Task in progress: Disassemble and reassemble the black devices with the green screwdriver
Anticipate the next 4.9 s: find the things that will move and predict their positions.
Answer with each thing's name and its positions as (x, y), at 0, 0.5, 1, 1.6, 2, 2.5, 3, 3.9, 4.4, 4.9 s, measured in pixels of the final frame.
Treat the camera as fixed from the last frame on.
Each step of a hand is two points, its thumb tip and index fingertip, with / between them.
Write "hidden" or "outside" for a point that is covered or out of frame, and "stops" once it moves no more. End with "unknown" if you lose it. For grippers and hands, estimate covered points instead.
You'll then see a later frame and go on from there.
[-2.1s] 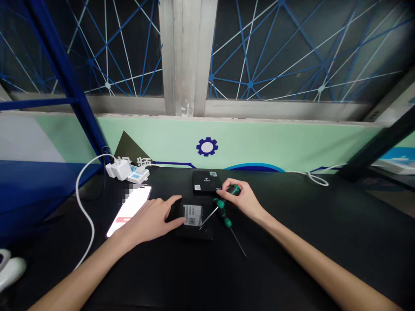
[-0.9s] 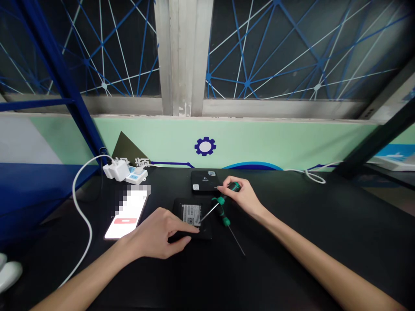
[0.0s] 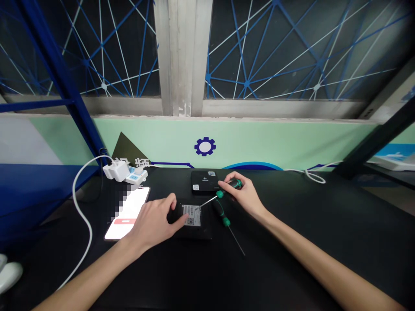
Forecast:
green and black screwdriver: (219, 195) (220, 188) (218, 187) (213, 186) (208, 187) stops
left hand: (185, 214)/(173, 212) (180, 206)/(179, 205) (181, 205)/(183, 202) (184, 206)/(185, 200) (186, 204)/(185, 201) (183, 201)/(186, 201) stops
right hand: (220, 181)/(227, 184) (220, 181)/(225, 177) (222, 179)/(223, 177) (211, 180)/(208, 174) (202, 195)/(199, 188) (202, 198)/(208, 200) (204, 196)/(203, 198) (204, 197)/(206, 202) (203, 197)/(202, 196) (201, 198)/(206, 199)

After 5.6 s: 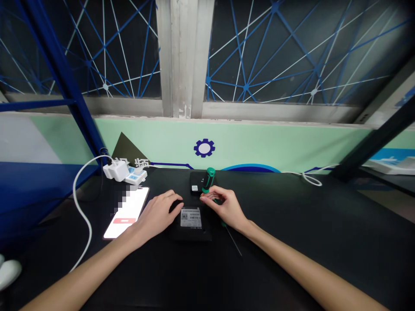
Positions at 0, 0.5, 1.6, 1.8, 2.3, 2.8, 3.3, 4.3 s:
green and black screwdriver: (206, 190) (205, 189) (210, 187) (214, 185) (215, 184) (211, 188) (205, 190) (207, 190)
left hand: (182, 202)/(184, 202) (182, 202)/(184, 202) (182, 203)/(181, 203) (180, 204)/(173, 209) (174, 210)/(162, 224) (181, 204)/(181, 199) stops
right hand: (200, 198)/(203, 199) (201, 197)/(201, 201) (204, 195)/(206, 198) (207, 191)/(208, 193) (208, 190)/(208, 191) (205, 194)/(205, 197) (201, 197)/(205, 201) (203, 197)/(201, 200)

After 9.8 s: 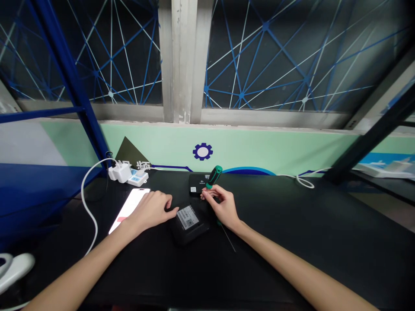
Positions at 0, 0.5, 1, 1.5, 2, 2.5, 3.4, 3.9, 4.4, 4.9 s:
left hand: (176, 207)/(166, 212) (175, 201)/(171, 208) (177, 200)/(176, 199) (176, 199)/(176, 199) (171, 188)/(172, 191) (169, 185)/(154, 198) (169, 185)/(154, 200) (167, 179)/(153, 201) (173, 187)/(153, 201) (179, 196)/(181, 194)
right hand: (203, 192)/(203, 193) (203, 192)/(203, 194) (200, 197)/(201, 201) (198, 199)/(200, 203) (199, 198)/(201, 203) (199, 198)/(203, 203) stops

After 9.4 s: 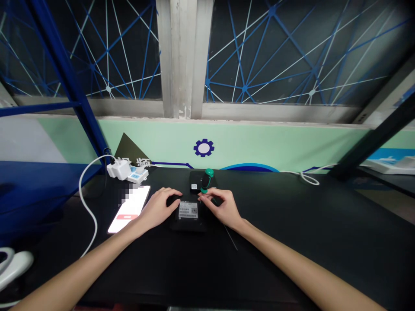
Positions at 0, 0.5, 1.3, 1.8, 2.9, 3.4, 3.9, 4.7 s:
black device with large white label: (189, 213) (189, 212) (188, 213) (188, 213) (185, 213) (184, 213) (185, 213) (188, 202)
green and black screwdriver: (204, 190) (204, 190) (214, 181) (217, 188) (213, 214) (208, 218) (207, 218) (209, 231)
left hand: (180, 198)/(183, 196) (180, 198)/(183, 196) (179, 199)/(183, 196) (180, 202)/(181, 195) (178, 202)/(176, 197) (177, 202)/(174, 199) (179, 201)/(178, 197) (171, 181)/(174, 180)
right hand: (200, 197)/(200, 198) (199, 196)/(201, 198) (208, 188)/(207, 185) (219, 176)/(214, 183) (203, 198)/(202, 192) (203, 199)/(201, 197) (204, 196)/(205, 196) (194, 222)/(194, 180)

